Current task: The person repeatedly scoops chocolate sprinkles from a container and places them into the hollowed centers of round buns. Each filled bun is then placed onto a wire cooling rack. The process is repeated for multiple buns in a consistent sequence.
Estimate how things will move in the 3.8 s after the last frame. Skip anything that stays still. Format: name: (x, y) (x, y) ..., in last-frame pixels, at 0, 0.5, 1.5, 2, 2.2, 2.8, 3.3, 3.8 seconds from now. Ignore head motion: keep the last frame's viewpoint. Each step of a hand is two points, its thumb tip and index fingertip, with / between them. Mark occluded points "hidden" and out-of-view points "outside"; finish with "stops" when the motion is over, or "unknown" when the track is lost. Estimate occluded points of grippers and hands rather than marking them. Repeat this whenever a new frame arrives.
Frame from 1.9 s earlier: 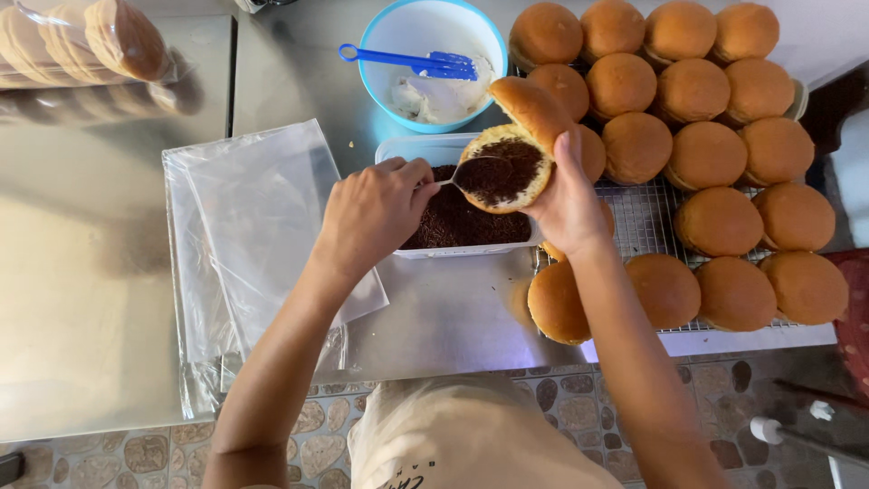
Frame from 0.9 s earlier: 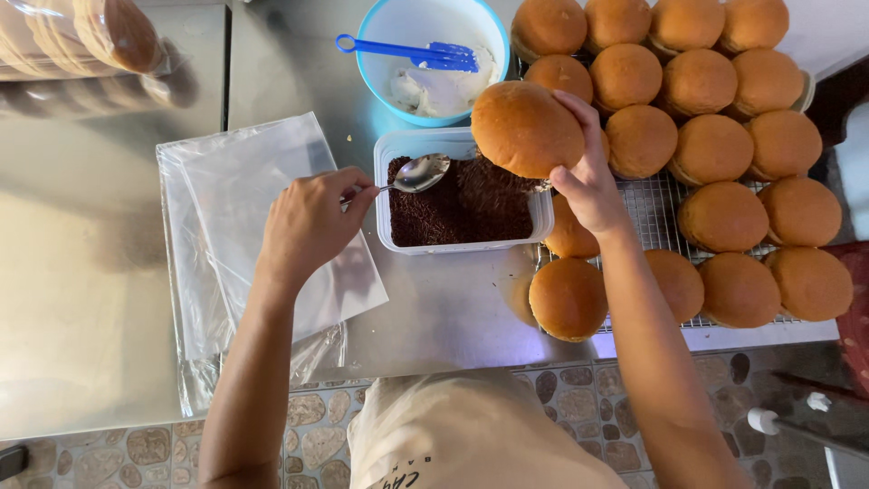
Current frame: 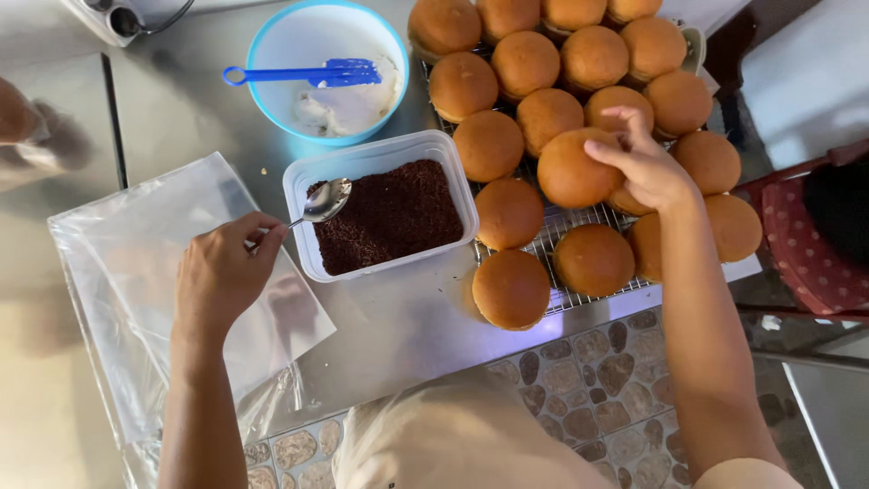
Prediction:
metal spoon: (312, 211) (319, 207) (389, 229) (359, 219) (339, 206) (381, 229) (368, 191) (367, 180)
round golden bun: (580, 167) (578, 190) stops
round golden bun: (550, 118) (550, 118) (523, 120) (479, 146) (446, 157) (445, 150) (414, 153) (400, 154)
left hand: (281, 234)/(278, 234) (286, 227)/(284, 230) (378, 229)/(379, 231) (331, 226)/(328, 233) (309, 216)/(302, 222) (356, 239)/(360, 244) (336, 209)/(330, 208) (329, 198)/(330, 208)
right hand: (591, 143)/(608, 113) (556, 114)/(585, 93) (572, 127)/(527, 108) (540, 126)/(485, 125) (485, 141)/(450, 132) (495, 133)/(454, 125) (450, 138)/(426, 124) (454, 131)/(411, 124)

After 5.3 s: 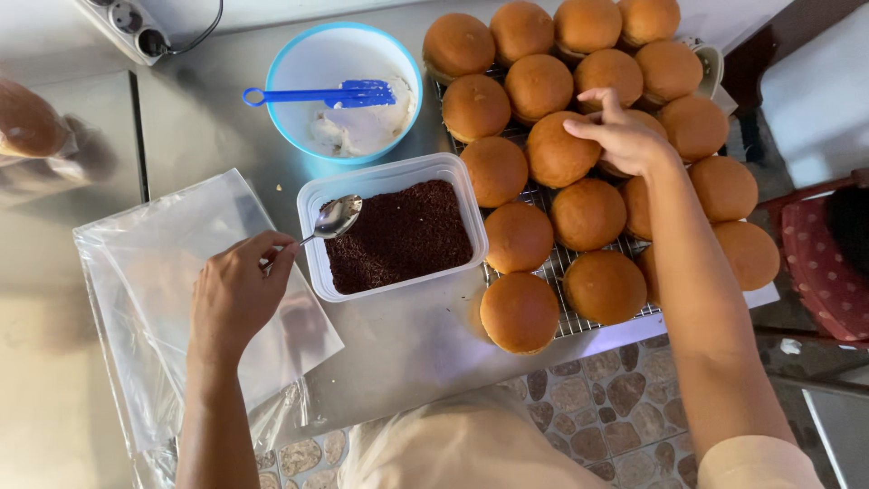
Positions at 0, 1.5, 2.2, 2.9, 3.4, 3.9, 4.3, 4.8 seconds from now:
metal spoon: (326, 225) (405, 252) (372, 214) (396, 248) (374, 193) (368, 222) (330, 232) (325, 225)
round golden bun: (539, 86) (521, 154) (420, 187) (495, 157) (426, 164) (450, 163) (444, 161) (509, 78)
left hand: (290, 251)/(290, 249) (394, 254)/(398, 253) (340, 230)/(336, 232) (368, 252)/(367, 256) (341, 218)/(334, 221) (329, 238)/(325, 235) (295, 250)/(295, 253) (289, 248)/(290, 249)
right hand: (567, 124)/(578, 100) (577, 149)/(535, 135) (468, 164)/(425, 164) (548, 148)/(507, 130) (481, 145)/(429, 139) (506, 155)/(462, 130) (489, 189)/(466, 113) (547, 49)/(534, 42)

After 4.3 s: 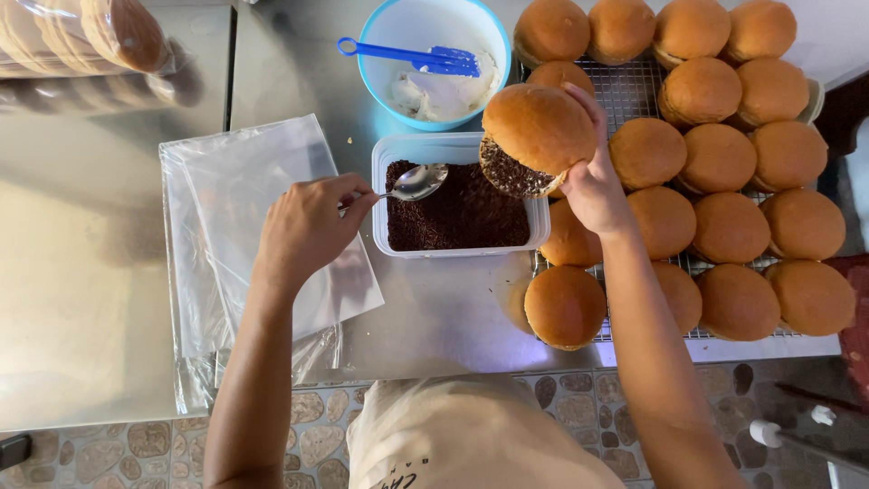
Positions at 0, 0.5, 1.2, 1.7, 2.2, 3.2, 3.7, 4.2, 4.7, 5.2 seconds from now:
metal spoon: (405, 187) (400, 181) (403, 177) (407, 179) (455, 182) (450, 175) (458, 222) (459, 176) (461, 171) (409, 194)
round golden bun: (536, 136) (611, 67) (636, 86) stops
round golden bun: (621, 27) (621, 27) (621, 27) outside (654, 51) (496, 159) (541, 152) (499, 151) (497, 150) (521, 150)
left hand: (369, 198)/(367, 202) (363, 195)/(362, 197) (370, 196)/(368, 202) (374, 196)/(371, 204) (428, 196)/(427, 201) (418, 182)/(411, 186) (436, 228)/(436, 229) (425, 187)/(417, 190) (425, 187)/(419, 189) (375, 208)/(370, 208)
right hand: (582, 168)/(569, 90) (661, 41)/(645, 34) (665, 7)/(662, 9) (626, 9)/outside (707, 76)/(661, 49) (550, 149)/(515, 136) (605, 145)/(556, 126) (551, 141)/(517, 128) (564, 145)/(512, 126) (552, 191)/(556, 102)

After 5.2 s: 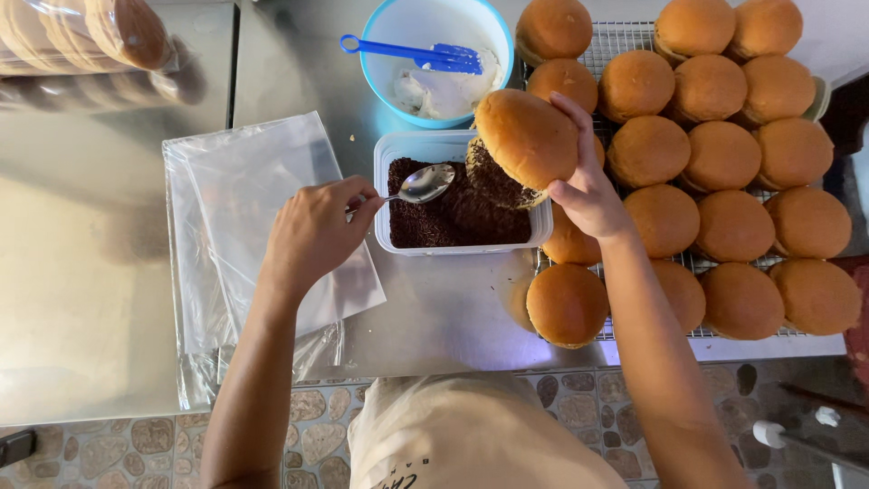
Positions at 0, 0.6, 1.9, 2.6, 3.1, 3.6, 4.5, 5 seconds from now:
metal spoon: (411, 190) (402, 185) (406, 200) (459, 211) (461, 215) (461, 155) (459, 175) (466, 169)
round golden bun: (523, 145) (576, 86) (630, 23) stops
round golden bun: (554, 30) (554, 30) (542, 13) (601, 126) (592, 143) (497, 157) (511, 147) (498, 144)
left hand: (377, 204)/(372, 204) (367, 203)/(366, 206) (372, 221)/(370, 228) (449, 212)/(446, 215) (438, 214)/(431, 218) (423, 172)/(415, 176) (426, 184)/(415, 186) (427, 186)/(423, 188)
right hand: (554, 186)/(559, 97) (638, 46)/(586, 51) (535, 29)/outside (671, 130)/(617, 116) (676, 142)/(602, 133) (561, 141)/(510, 133) (568, 137)/(529, 121) (567, 133)/(509, 119)

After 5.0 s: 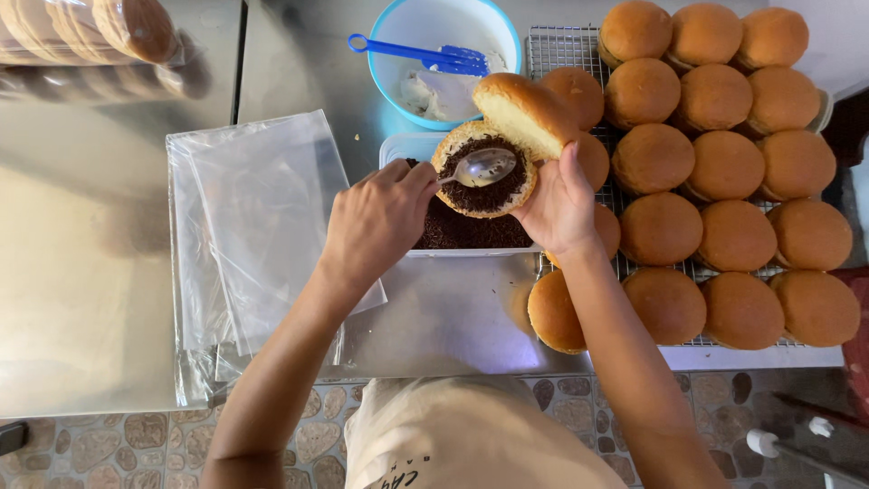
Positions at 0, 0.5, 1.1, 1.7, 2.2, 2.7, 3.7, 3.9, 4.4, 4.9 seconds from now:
metal spoon: (470, 171) (412, 181) (402, 175) (386, 178) (389, 176) (433, 176) (439, 199) (455, 187) (463, 226) (464, 181)
round golden bun: (502, 147) (527, 138) (532, 113) (558, 19) (563, 30) stops
round golden bun: (573, 95) (573, 95) (573, 95) (573, 95) (573, 95) (641, 65) (543, 171) (497, 176) (552, 165) (504, 163)
left hand: (431, 187)/(427, 189) (377, 196)/(373, 197) (367, 193)/(364, 196) (350, 200)/(351, 208) (353, 199)/(352, 206) (401, 183)/(396, 193) (410, 204)/(402, 209) (423, 196)/(419, 197) (443, 227)/(439, 232) (435, 193)/(427, 196)
right hand: (573, 138)/(514, 122) (562, 183)/(561, 101) (569, 95)/(569, 71) (556, 5)/outside (567, 96)/(598, 80) (686, 61)/(671, 42) (596, 160)/(562, 141) (558, 156)/(510, 147) (620, 156)/(564, 143) (562, 154)/(526, 137)

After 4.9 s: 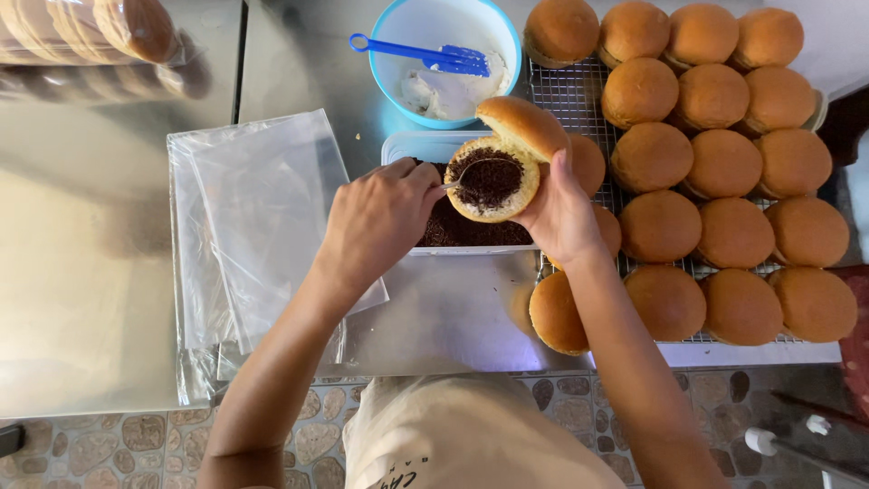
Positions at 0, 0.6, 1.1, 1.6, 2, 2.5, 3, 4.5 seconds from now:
metal spoon: (466, 177) (456, 174) (407, 192) (400, 196) (393, 201) (404, 197) (425, 177) (434, 155)
round golden bun: (505, 159) (508, 157) (523, 150) (562, 91) (570, 82) (575, 90) stops
round golden bun: (587, 163) (587, 163) (587, 163) (587, 163) (587, 163) (587, 163) (625, 140) (522, 163)
left hand: (437, 188)/(429, 191) (418, 188)/(411, 185) (371, 209)/(368, 208) (362, 212)/(361, 214) (355, 220)/(356, 225) (369, 216)/(369, 216) (404, 192)/(397, 201) (396, 177)/(394, 172)
right hand: (562, 150)/(527, 134) (574, 151)/(525, 128) (560, 191)/(559, 101) (617, 65)/(581, 62) (563, 73)/(582, 40) (558, 175)/(593, 145) (687, 146)/(653, 113) (581, 155)/(536, 137)

